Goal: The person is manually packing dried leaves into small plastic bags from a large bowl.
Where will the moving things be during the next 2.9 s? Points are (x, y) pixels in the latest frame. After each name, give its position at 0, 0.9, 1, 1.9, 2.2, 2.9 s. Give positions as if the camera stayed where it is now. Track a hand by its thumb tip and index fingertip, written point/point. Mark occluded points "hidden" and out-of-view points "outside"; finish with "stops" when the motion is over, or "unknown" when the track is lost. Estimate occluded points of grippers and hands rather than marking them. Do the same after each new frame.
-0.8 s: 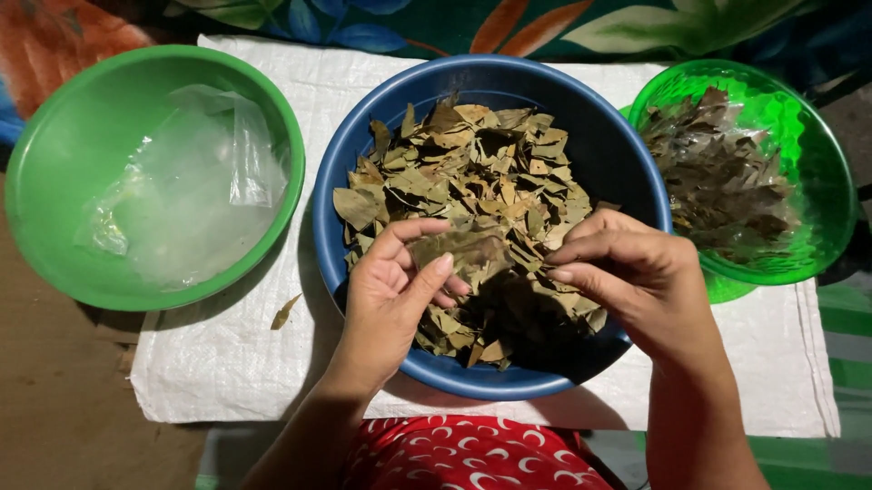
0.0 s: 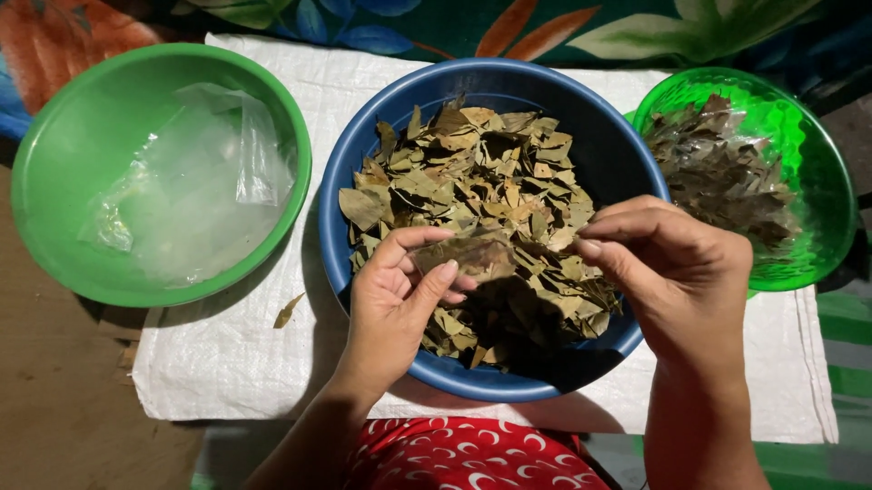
small clear plastic bag of dried leaves: (463, 257) (466, 274) (464, 277) (477, 282) (480, 282) (494, 282)
left hand: (454, 268)/(453, 239) (479, 286)/(479, 249) (475, 285)/(473, 251) (482, 296)/(486, 257) (483, 301)/(459, 215) (477, 291)/(493, 226)
right hand: (577, 246)/(586, 237) (480, 275)/(496, 275) (485, 283)/(480, 272) (506, 280)/(507, 275) (501, 279)/(497, 234) (543, 288)/(494, 265)

